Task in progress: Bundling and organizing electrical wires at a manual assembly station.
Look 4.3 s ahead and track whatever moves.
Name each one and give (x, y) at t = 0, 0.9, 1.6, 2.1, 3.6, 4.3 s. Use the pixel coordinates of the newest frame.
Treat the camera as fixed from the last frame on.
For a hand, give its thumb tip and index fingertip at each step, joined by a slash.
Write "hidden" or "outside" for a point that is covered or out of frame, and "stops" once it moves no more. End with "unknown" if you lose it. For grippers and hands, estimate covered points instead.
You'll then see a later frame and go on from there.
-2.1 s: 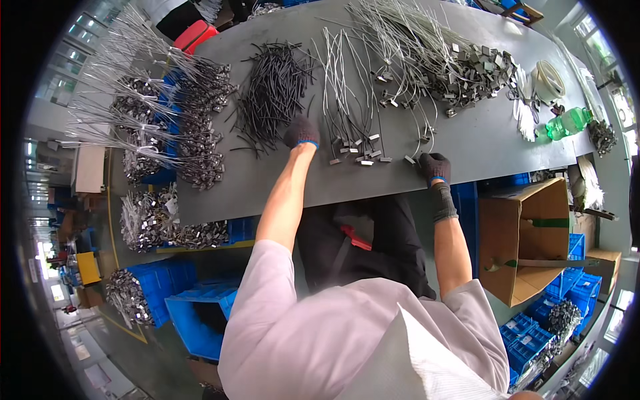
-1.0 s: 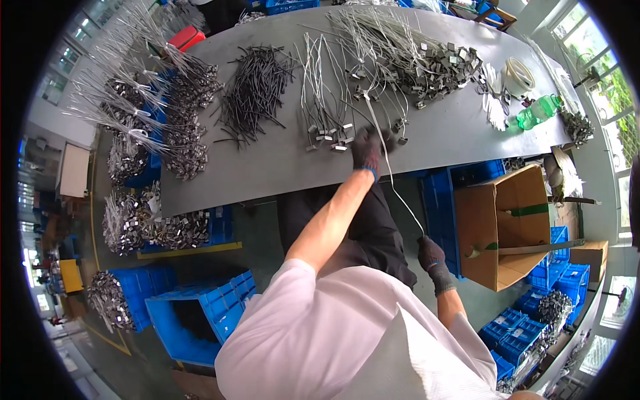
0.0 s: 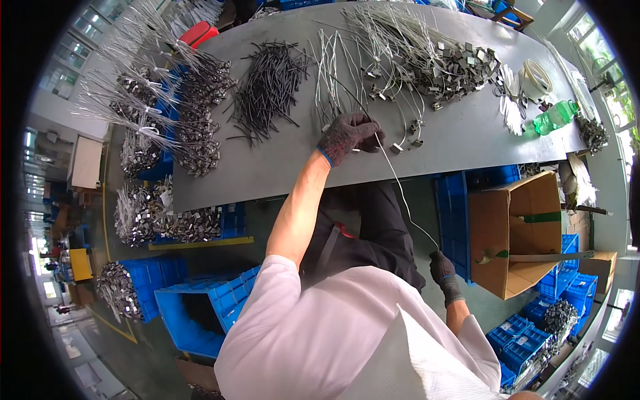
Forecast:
white wire with metal clip: (403, 195) (398, 197) (388, 148) (401, 126) hidden hidden
white wire with metal clip: hidden hidden hidden hidden (416, 201) (401, 183)
black sleeve tube: (354, 98) (332, 108) (388, 145) (403, 151) hidden hidden
black sleeve tube: hidden hidden hidden hidden (288, 126) (313, 98)
left hand: (375, 128)/(378, 130) (362, 126)/(367, 128) (401, 155)/(405, 161) (408, 173)/(409, 173) (302, 134)/(304, 137) (346, 109)/(349, 112)
right hand: (434, 259)/(434, 256) (436, 256)/(435, 255) (416, 225)/(412, 220) (402, 180)/(403, 173) (428, 274)/(430, 271) (431, 249)/(431, 248)

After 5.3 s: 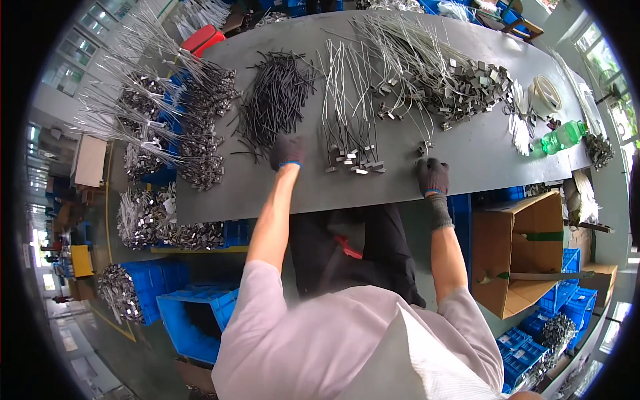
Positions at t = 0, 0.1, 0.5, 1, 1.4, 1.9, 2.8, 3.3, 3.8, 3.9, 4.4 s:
white wire with metal clip: (428, 125) (429, 124) (431, 163) (435, 198) (404, 196) (376, 99) (376, 112) (376, 112) hidden hidden hidden
white wire with metal clip: hidden hidden hidden hidden hidden hidden (436, 126) (434, 215) (399, 190) (400, 189) (394, 165)
black sleeve tube: hidden hidden (277, 140) (346, 137) (324, 113) (398, 159) (384, 143) (384, 143) (384, 143) (384, 143) hidden
black sleeve tube: hidden hidden hidden hidden hidden hidden hidden (304, 152) (320, 110) (325, 109) (382, 137)
left hand: (299, 139)/(292, 142) (287, 137)/(278, 138) (291, 141)/(284, 140) (358, 151)/(360, 152) (344, 122)/(348, 126) (408, 189)/(408, 190) (286, 146)/(277, 148) (315, 160)/(317, 160) (343, 119)/(345, 119) (344, 120)/(346, 119) (391, 161)/(391, 161)
right hand: (425, 159)/(435, 157) (423, 161)/(431, 162) (440, 218)/(447, 212) (435, 279)/(434, 275) (434, 260)/(435, 261) (413, 179)/(412, 174) (442, 164)/(436, 170) (437, 288)/(437, 286) (436, 253)/(438, 255) (434, 255)/(435, 255) (424, 233)/(423, 228)

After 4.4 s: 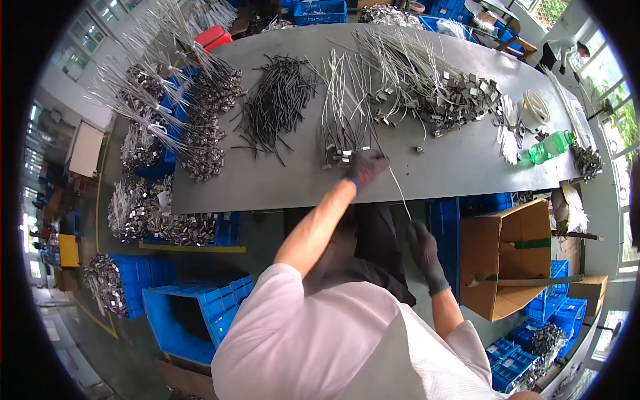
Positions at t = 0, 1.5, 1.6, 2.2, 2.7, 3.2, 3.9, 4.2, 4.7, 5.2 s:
white wire with metal clip: (388, 165) (372, 118) (372, 118) hidden hidden hidden hidden hidden hidden hidden
white wire with metal clip: hidden (430, 215) (423, 198) (395, 191) (384, 110) (372, 118) (372, 118) hidden hidden hidden
white wire with metal clip: hidden hidden hidden hidden hidden (397, 97) (424, 210) (398, 174) (385, 148) (371, 114)
black sleeve tube: hidden (303, 142) (341, 137) (352, 116) (384, 144) (379, 145) (379, 145) hidden hidden hidden
black sleeve tube: hidden hidden hidden hidden hidden (276, 154) (331, 145) (338, 106) (381, 141) (376, 139)
left hand: (385, 161)/(385, 161) (315, 153)/(315, 153) (344, 148)/(344, 149) (363, 131)/(365, 134) (387, 168)/(387, 171) (279, 158)/(269, 162) (340, 154)/(342, 153) (366, 119)/(367, 120) (389, 157)/(391, 162) (368, 155)/(368, 161)
right hand: (414, 233)/(414, 228) (426, 289)/(425, 287) (422, 278)/(420, 276) (415, 255)/(416, 255) (396, 155)/(393, 153) (396, 125)/(402, 127) (426, 284)/(426, 280) (419, 256)/(418, 253) (409, 218)/(409, 213) (383, 143)/(383, 146)

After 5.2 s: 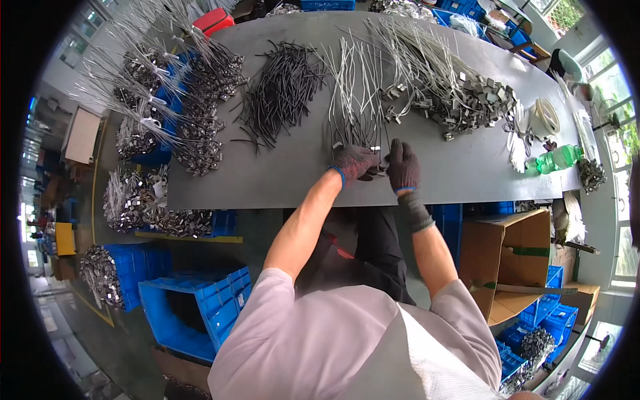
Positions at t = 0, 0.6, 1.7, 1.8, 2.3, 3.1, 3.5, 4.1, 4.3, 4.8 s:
white wire with metal clip: hidden (416, 109) (437, 223) (437, 220) (395, 184) (369, 146) (383, 158) (384, 118) stops
white wire with metal clip: hidden hidden (425, 115) (425, 115) (425, 115) (425, 115) (425, 115) (425, 115) (423, 112) (425, 199)
black sleeve tube: hidden (240, 141) (281, 148) (313, 142) (342, 103) (360, 128) (386, 193) (389, 146) stops
left hand: (377, 157)/(377, 162) (267, 143)/(258, 149) (294, 159)/(296, 162) (323, 152)/(325, 152) (362, 120)/(360, 116) (361, 127)/(371, 131) (381, 150)/(383, 155) (309, 136)/(305, 139) (273, 141)/(265, 144) (279, 147)/(277, 149)
right hand: (394, 145)/(393, 147) (399, 138)/(406, 138) (429, 293)/(429, 291) (426, 297)/(425, 294) (421, 264)/(420, 261) (404, 203)/(400, 203) (393, 214)/(394, 211) (416, 139)/(429, 134) (415, 141)/(422, 139) (430, 270)/(429, 267)

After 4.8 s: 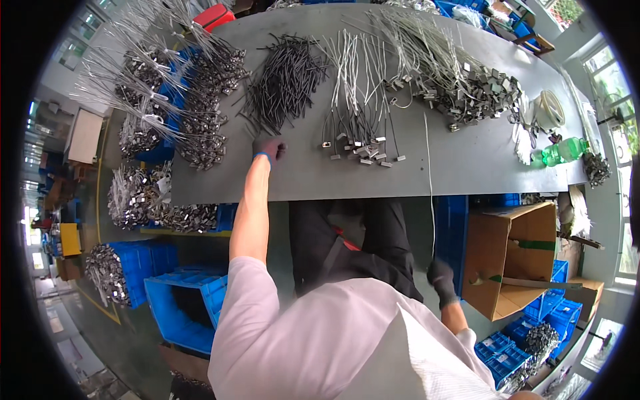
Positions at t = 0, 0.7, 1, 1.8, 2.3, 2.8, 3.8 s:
white wire with metal clip: (431, 190) (389, 199) (394, 210) (452, 198) (462, 205) (448, 197) (409, 176)
black sleeve tube: (256, 127) (328, 100) (355, 113) (401, 188) (395, 177) (418, 187) (401, 146)
left hand: (283, 139)/(281, 142) (350, 116)/(351, 118) (368, 132)/(370, 130) (403, 207)/(397, 214) (408, 191)/(407, 199) (420, 201)/(419, 205) (408, 172)/(407, 169)
right hand: (436, 262)/(435, 259) (428, 260)/(425, 258) (426, 264)/(424, 261) (425, 276)/(423, 271) (424, 282)/(423, 276) (424, 275)/(422, 271) (425, 247)/(422, 244)

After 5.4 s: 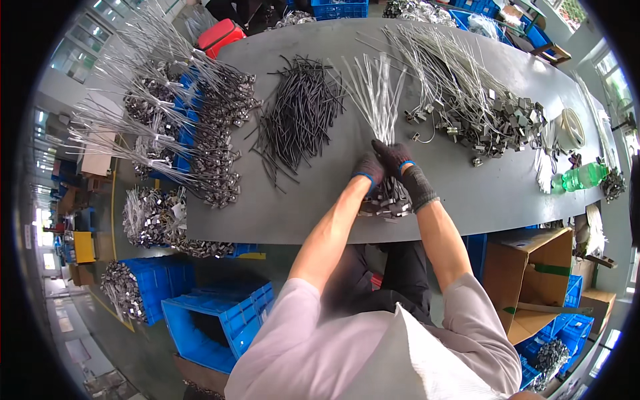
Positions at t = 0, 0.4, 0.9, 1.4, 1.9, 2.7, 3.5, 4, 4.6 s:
bundle of sleeved wires: (384, 145) (415, 173) (412, 171) (328, 128) (337, 133) (351, 145) (353, 152) (364, 149) (359, 160)
white tie strip: hidden hidden hidden hidden hidden (537, 163) (522, 171) (506, 191) (311, 132)
left hand: (385, 160)/(378, 162) (416, 179)/(402, 173) (422, 129)/(418, 144) (347, 100)/(335, 100) (326, 92)/(339, 101) (345, 116)/(350, 120) (350, 129)/(354, 137) (390, 136)/(393, 130) (386, 164)/(393, 150)
right hand: (377, 152)/(380, 146) (405, 190)/(410, 192) (412, 217)/(418, 204) (453, 192)/(462, 179) (528, 175)/(530, 172) (535, 170)/(535, 173) (504, 201)/(505, 200) (473, 185)/(466, 189) (410, 190)/(403, 201)

